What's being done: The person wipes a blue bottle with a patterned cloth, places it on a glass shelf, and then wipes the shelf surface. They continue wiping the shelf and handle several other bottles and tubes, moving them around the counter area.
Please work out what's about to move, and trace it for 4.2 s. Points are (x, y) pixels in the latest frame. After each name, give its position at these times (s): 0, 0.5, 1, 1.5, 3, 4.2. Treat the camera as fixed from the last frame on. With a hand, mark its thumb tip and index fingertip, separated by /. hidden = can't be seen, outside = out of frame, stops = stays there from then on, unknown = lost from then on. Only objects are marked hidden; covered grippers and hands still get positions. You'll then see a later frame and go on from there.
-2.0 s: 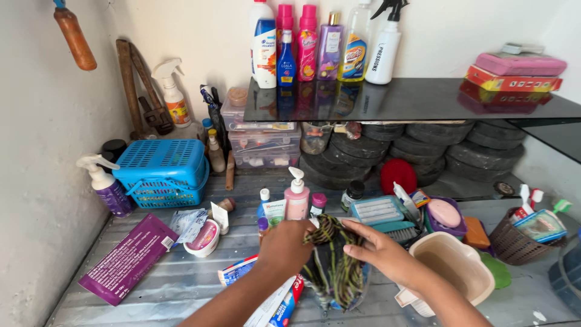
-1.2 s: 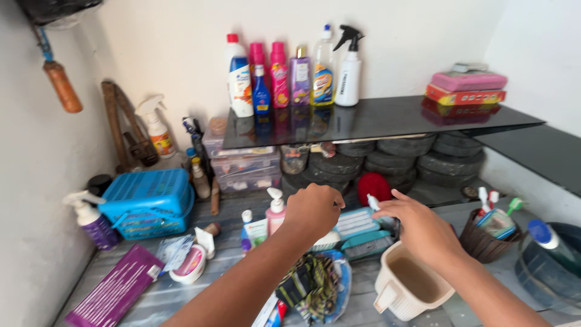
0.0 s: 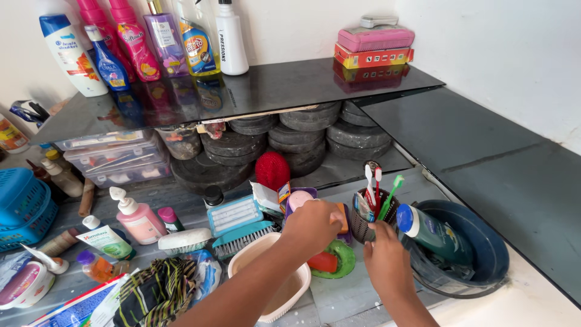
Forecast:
brown mesh holder with toothbrushes: (372, 220) (367, 208) (316, 186) (308, 149) outside outside
left hand: (337, 224)/(337, 221) (304, 224)/(309, 219) (275, 211)/(283, 183) (312, 142)/(292, 125) outside (429, 162)/(440, 145)
right hand: (368, 243)/(374, 225) (364, 229)/(359, 228) (318, 202)/(321, 199) (319, 142)/(315, 141) outside (472, 173)/(473, 162)

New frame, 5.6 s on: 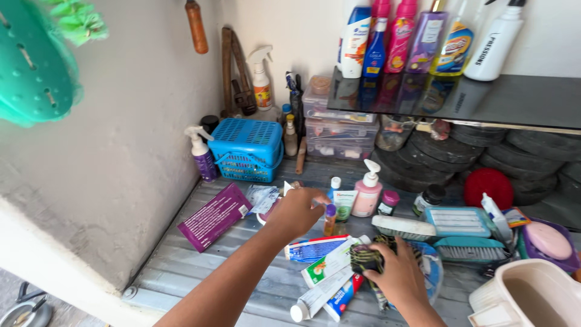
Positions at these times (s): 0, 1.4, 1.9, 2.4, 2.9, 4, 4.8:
dark striped patterned cloth: (386, 256) (434, 279) (419, 280) (404, 277) stops
white and green Turmix tube: (332, 261) (349, 257) (341, 244) (373, 222) (434, 227) (395, 232) (363, 232)
left hand: (323, 210)/(328, 203) (342, 271)/(332, 249) (346, 247)/(339, 228) (376, 226)/(369, 212) (394, 252)/(396, 224) (360, 242)/(351, 216) (323, 226)/(319, 214)
right hand: (366, 271)/(373, 244) (467, 278)/(447, 265) (436, 277)/(438, 274) (386, 247)/(386, 240) (460, 237)/(461, 225) (429, 214)/(427, 228) (420, 228)/(403, 238)

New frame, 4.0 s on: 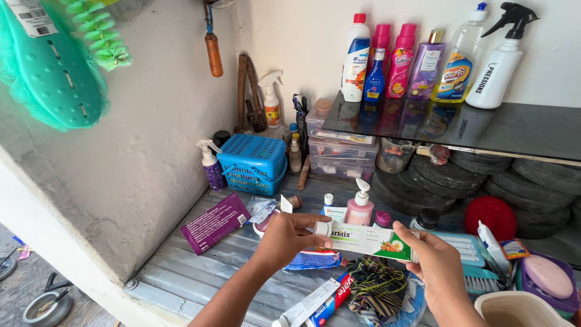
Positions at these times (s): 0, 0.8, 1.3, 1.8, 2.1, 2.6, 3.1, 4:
white and green Turmix tube: (365, 240) (338, 238) (288, 226) (249, 227) (262, 230) (272, 239) (324, 222) (471, 220)
white tube with blue print: (309, 303) (309, 303) (306, 303) (324, 265) (323, 266) (312, 271) stops
left hand: (330, 245)/(327, 222) (302, 230)/(302, 219) (250, 226)/(252, 221) (215, 236)/(215, 228) (228, 234)/(232, 228) (240, 231)/(243, 227) (291, 207)/(291, 203) (451, 199)/(444, 195)
right hand: (398, 226)/(399, 240) (395, 240)/(381, 249) (334, 298)/(317, 285) (347, 265)/(342, 261) (342, 268)/(334, 256) (326, 244)/(328, 239) (355, 219)/(352, 232) (466, 239)/(473, 217)

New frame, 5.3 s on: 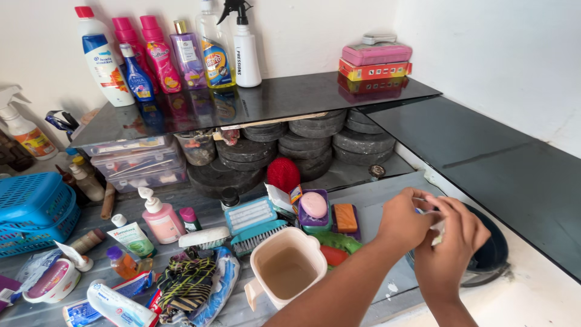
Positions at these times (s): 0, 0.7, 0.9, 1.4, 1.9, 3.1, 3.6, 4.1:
white and green Turmix tube: (436, 227) (449, 248) stops
white tube with blue print: (121, 306) (121, 306) (121, 306) (121, 306) (129, 306) (220, 221) (309, 196) (421, 190)
left hand: (438, 216)/(425, 200) (298, 198)/(297, 189) (256, 208)/(255, 198) (133, 266)/(128, 251) (86, 308)/(89, 292) (185, 205)/(193, 207) (289, 182)/(285, 182) (420, 172)/(419, 188)
right hand: (434, 232)/(428, 200) (312, 202)/(303, 188) (264, 209)/(253, 195) (149, 270)/(142, 257) (158, 303)/(163, 300) (260, 211)/(262, 207) (342, 196)/(346, 192) (422, 209)/(427, 178)

